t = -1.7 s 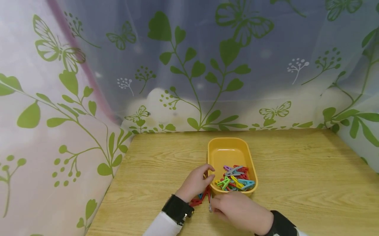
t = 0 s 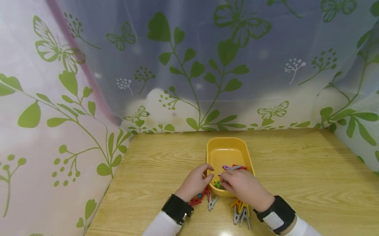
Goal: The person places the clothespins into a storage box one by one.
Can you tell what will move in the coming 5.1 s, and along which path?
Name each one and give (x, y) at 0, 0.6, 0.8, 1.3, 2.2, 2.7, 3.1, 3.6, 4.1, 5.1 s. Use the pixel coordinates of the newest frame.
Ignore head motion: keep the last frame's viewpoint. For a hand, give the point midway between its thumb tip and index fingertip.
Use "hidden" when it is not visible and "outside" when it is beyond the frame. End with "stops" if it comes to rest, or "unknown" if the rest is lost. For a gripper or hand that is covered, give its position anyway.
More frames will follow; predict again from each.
gray clothespin: (237, 216) (237, 216) (237, 216) (237, 216) (237, 216) (237, 220) (235, 221) (226, 214) (235, 175) (236, 173)
right hand: (220, 181) (221, 183) (220, 186) (220, 199) (236, 209) (236, 214) (235, 214) (228, 208) (236, 175) (238, 178)

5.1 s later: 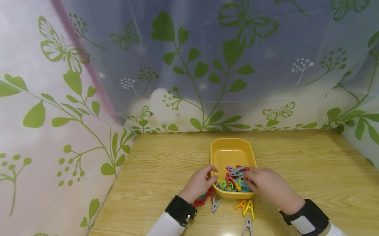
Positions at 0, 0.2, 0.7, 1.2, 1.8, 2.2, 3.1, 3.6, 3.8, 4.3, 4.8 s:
gray clothespin: (248, 227) (248, 227) (248, 227) (248, 227) (247, 229) (245, 229) (236, 201) (227, 179) (223, 179) (223, 180) (226, 181)
right hand: (243, 179) (241, 185) (242, 205) (246, 219) (245, 222) (244, 227) (237, 205) (229, 183) (226, 181) (225, 180) (233, 180)

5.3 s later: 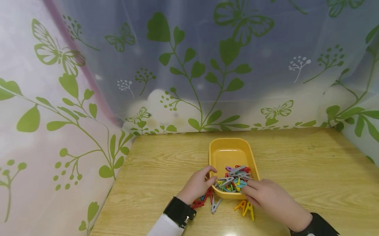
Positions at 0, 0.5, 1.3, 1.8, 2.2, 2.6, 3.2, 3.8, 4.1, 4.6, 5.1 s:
yellow clothespin: (248, 209) (248, 209) (246, 209) (243, 214) (242, 197) (247, 175) (246, 175) (247, 176) stops
right hand: (242, 193) (250, 209) (246, 220) (243, 217) (242, 201) (245, 182) (244, 177) (245, 179) (242, 182) (231, 206) (233, 206)

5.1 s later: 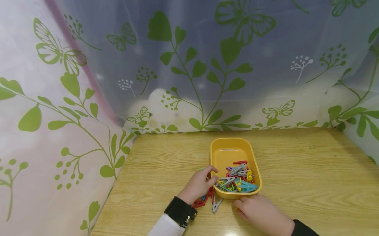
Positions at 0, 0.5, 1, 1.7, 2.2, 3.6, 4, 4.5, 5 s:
orange clothespin: (238, 209) (237, 208) (237, 206) (248, 171) (248, 174) stops
gray clothespin: (216, 205) (216, 205) (216, 205) (216, 205) (216, 205) (216, 205) (218, 210) (218, 200) (237, 171)
right hand: (234, 206) (237, 208) (230, 195) (243, 169) (247, 171) (222, 197) (226, 203) (226, 198) (242, 175)

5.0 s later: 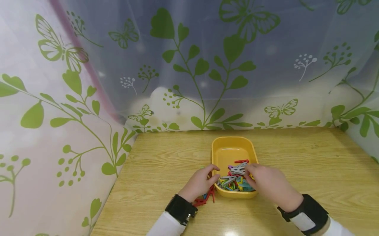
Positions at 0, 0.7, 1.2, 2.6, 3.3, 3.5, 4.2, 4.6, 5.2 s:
light blue clothespin: hidden hidden hidden hidden (195, 188) (195, 188) (196, 188) (199, 167) (233, 180)
left hand: (219, 170) (219, 170) (219, 170) (215, 165) (196, 173) (193, 182) (190, 185) (195, 167) (224, 176)
right hand: (244, 174) (246, 176) (248, 157) (251, 154) stops

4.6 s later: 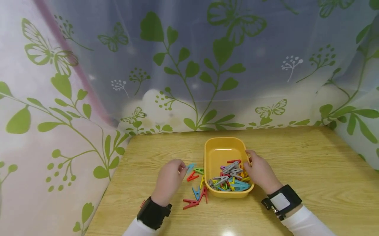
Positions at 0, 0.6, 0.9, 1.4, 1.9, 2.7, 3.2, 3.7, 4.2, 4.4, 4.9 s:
light blue clothespin: (190, 168) (223, 181) (222, 187) stops
red clothespin: (192, 176) (192, 176) (192, 176) (192, 176) (192, 176) (195, 175) (192, 171) (203, 157) (215, 171) stops
left hand: (188, 168) (216, 177) (219, 178) (206, 168) (188, 170) (196, 175) (192, 170) (204, 158) (216, 169) (215, 172) (213, 172)

